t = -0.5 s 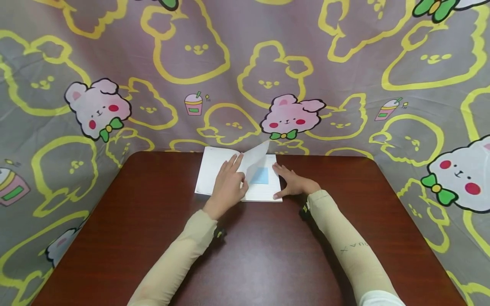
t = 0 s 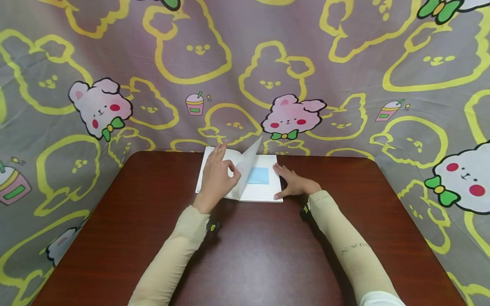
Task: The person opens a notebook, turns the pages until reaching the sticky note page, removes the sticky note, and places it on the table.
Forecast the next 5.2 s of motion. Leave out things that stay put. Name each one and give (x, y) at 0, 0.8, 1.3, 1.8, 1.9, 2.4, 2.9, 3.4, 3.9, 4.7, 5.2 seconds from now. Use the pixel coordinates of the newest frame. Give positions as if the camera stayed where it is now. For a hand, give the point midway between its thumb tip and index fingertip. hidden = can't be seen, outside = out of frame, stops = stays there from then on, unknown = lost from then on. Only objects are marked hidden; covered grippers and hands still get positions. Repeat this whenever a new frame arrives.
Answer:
left hand: (232, 171) (208, 180) (196, 194) (201, 186) (207, 180) (237, 175) stops

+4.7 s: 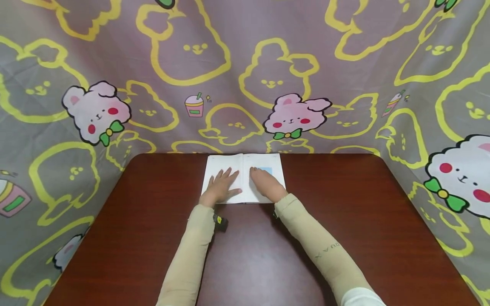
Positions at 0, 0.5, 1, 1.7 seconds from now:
blue sticky note: (263, 174) (259, 175) (278, 157) (297, 169)
right hand: (254, 174) (258, 171) (279, 152) (298, 169)

